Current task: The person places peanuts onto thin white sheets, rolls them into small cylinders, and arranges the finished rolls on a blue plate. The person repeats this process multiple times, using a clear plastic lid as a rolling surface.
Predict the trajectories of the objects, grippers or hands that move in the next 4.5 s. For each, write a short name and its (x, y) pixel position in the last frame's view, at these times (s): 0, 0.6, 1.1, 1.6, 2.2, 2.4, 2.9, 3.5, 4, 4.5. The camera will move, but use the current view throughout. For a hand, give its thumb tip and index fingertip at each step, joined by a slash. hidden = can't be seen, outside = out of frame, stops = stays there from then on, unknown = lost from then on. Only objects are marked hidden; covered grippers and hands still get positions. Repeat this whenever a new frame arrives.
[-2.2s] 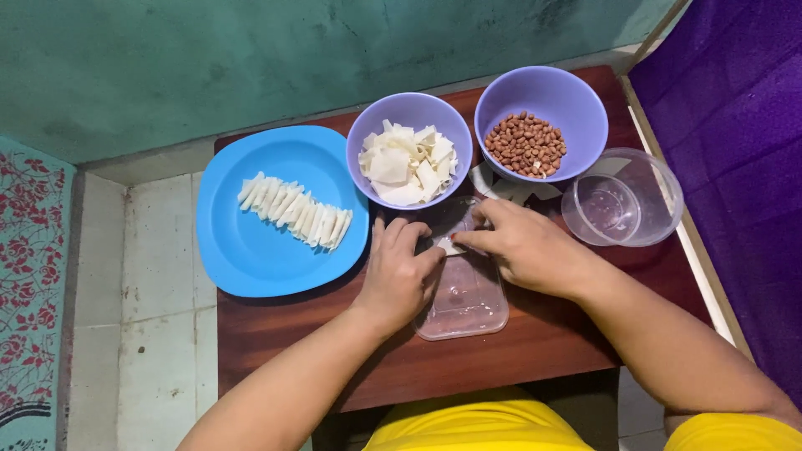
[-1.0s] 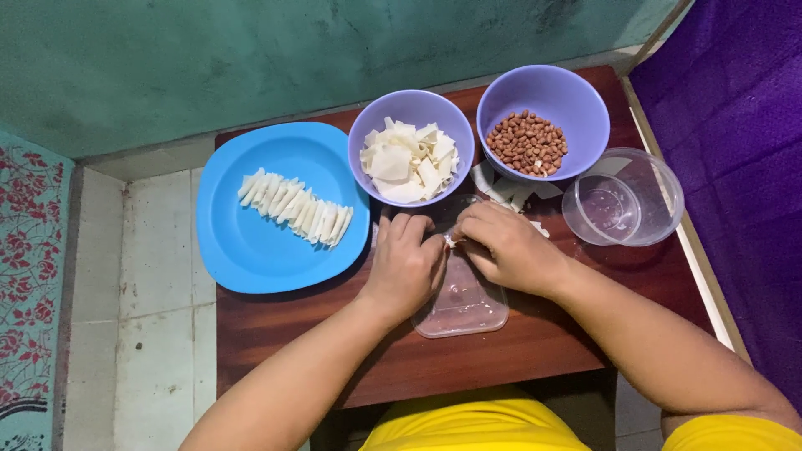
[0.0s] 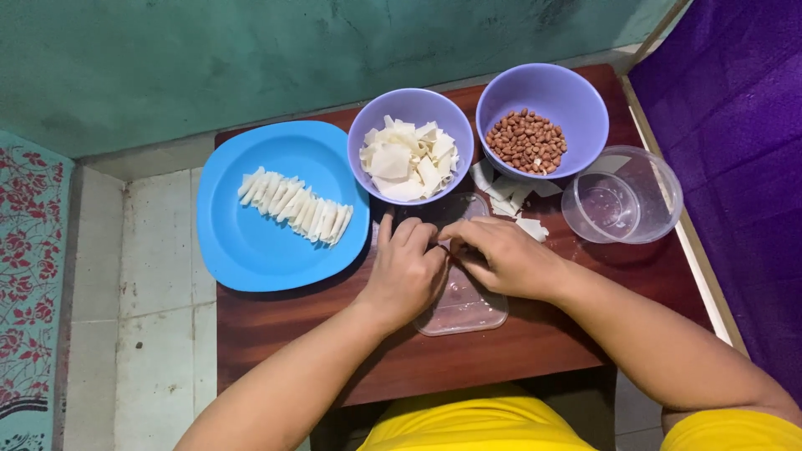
small white rolled wrapper: (445, 243) (444, 240) (442, 238) (443, 238) (453, 245) (453, 257) (446, 259) (452, 253) (427, 235) (248, 176)
left hand: (447, 257)/(439, 257) (444, 257)/(440, 254) (446, 254)/(441, 252) (443, 255)/(439, 249) (437, 251)/(440, 250) (444, 264)/(452, 263) (450, 267)/(440, 250) (441, 265)/(448, 252) (426, 243)/(432, 240) (243, 182)/(244, 177)
right hand: (462, 258)/(443, 237) (461, 253)/(440, 229) (461, 251)/(439, 231) (459, 250)/(438, 226) (467, 255)/(450, 229) (463, 267)/(444, 245) (457, 261)/(447, 238) (461, 256)/(450, 225) (465, 254)/(457, 211) (460, 252)/(452, 220)

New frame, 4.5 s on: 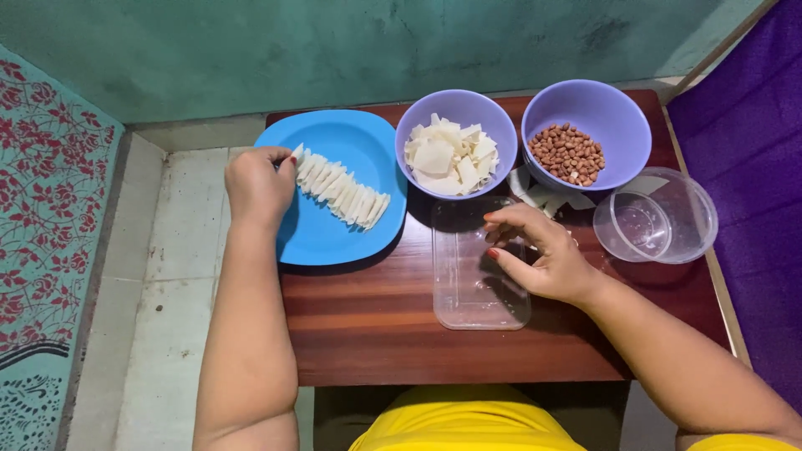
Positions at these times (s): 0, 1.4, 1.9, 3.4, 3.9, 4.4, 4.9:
thin white square wrapper: hidden hidden hidden hidden (477, 139) (465, 135) (466, 127)
bunch of white wrapper sheets: hidden hidden (460, 134) (426, 133) (427, 129) (433, 131) hidden
left hand: (287, 162)/(289, 157) (437, 162)/(447, 157) (445, 138)/(449, 134) (403, 138)/(446, 95) (402, 142)/(442, 91) (411, 138)/(448, 91) (428, 131)/(451, 98)
right hand: (492, 250)/(489, 218) (486, 262)/(486, 262) (519, 245)/(520, 243) (461, 173)/(457, 172) (497, 130)/(485, 131) (467, 145)/(462, 144) (490, 139)/(485, 141)

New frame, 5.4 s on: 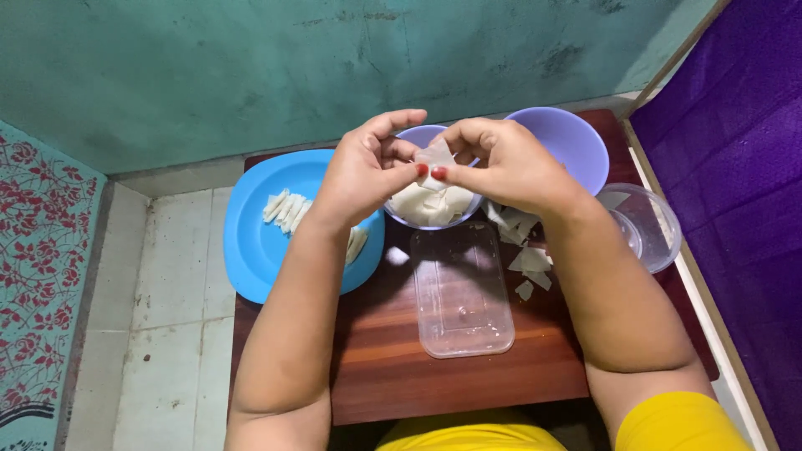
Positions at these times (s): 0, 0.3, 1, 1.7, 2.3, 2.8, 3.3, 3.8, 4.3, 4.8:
thin white square wrapper: (435, 160) (438, 154) (431, 154) (444, 173) (455, 294) (452, 296) (461, 291) stops
left hand: (421, 168)/(422, 117) (434, 172)/(429, 115) (416, 155)/(427, 150) (419, 179)/(427, 180) (445, 293)/(449, 291) (432, 275)/(438, 275) (458, 307)/(453, 301) (459, 306)/(457, 297) stops
right hand: (436, 174)/(433, 156) (446, 147)/(440, 134) (443, 166)/(429, 134) (452, 174)/(440, 154) (477, 298)/(465, 299) (487, 300)/(461, 301) (589, 205)/(562, 187) (546, 166)/(536, 163) (553, 165)/(539, 156) (542, 161)/(528, 153)

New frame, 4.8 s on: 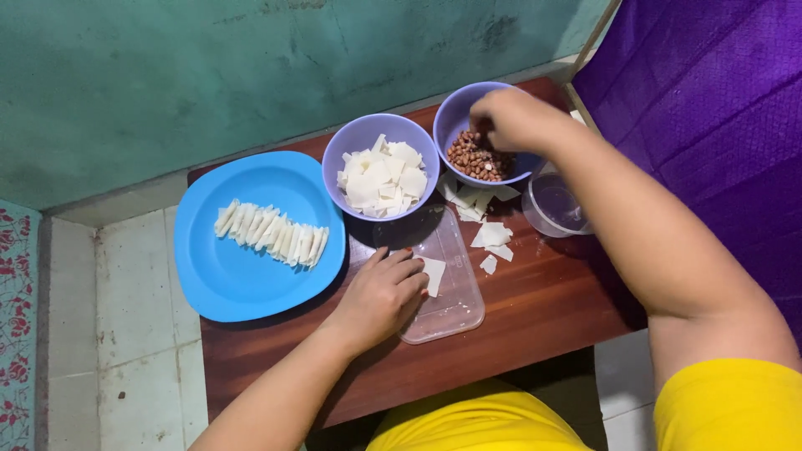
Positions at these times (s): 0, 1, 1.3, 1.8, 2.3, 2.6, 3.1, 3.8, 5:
thin white square wrapper: (430, 276) (429, 274) (428, 269) (425, 262) (420, 258) (419, 257) (421, 257) stops
right hand: (490, 135)/(476, 129) (499, 146)/(493, 148) (501, 147)/(492, 146) (444, 266)/(442, 266) (438, 271)/(439, 275) (437, 273)/(434, 271) (440, 277)/(442, 274) (438, 276)/(432, 269) (440, 272)/(432, 268)

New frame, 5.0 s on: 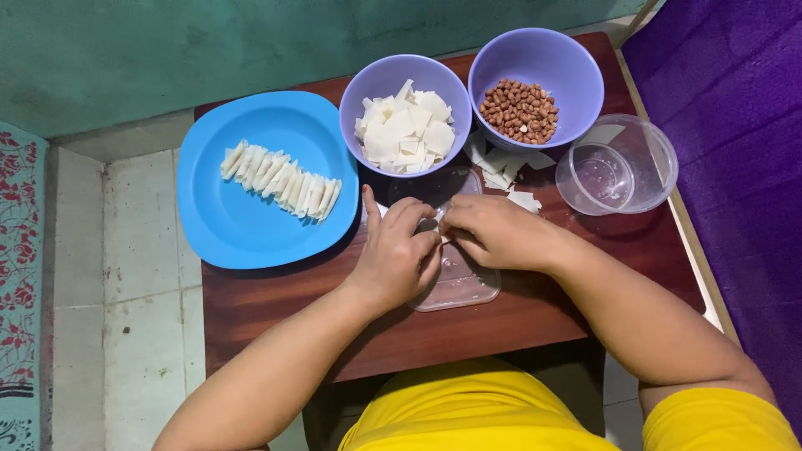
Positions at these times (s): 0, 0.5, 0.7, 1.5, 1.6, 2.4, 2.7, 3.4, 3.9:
left hand: (441, 245)/(439, 242) (438, 244)/(436, 241) (437, 245)/(434, 239) (437, 241)/(432, 237) (437, 241)/(432, 236) (437, 237)/(430, 235) (435, 234)/(429, 232) stops

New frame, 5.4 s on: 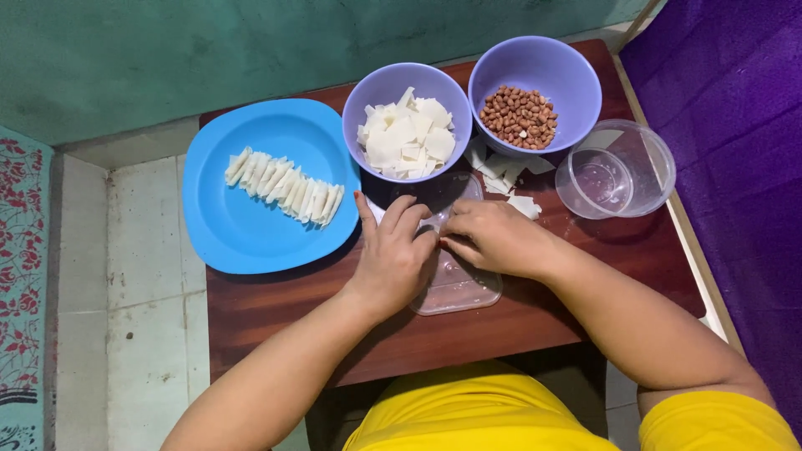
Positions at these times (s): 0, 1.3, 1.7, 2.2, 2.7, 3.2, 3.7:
thin white square wrapper: (435, 227) (443, 239) (443, 239) (444, 240) (444, 238) (447, 234) (443, 229)
left hand: (433, 242)/(433, 238) (414, 245)/(430, 240) (418, 246)/(431, 241) (426, 240)/(432, 240) (446, 246)/(442, 237) (457, 261)/(439, 244) (453, 258)/(440, 215)
right hand: (448, 242)/(448, 236) (624, 191)/(585, 177) (536, 230)/(486, 209) (466, 236)/(447, 237) (482, 228)/(465, 231) (465, 237)/(458, 232) (450, 235)/(453, 231)

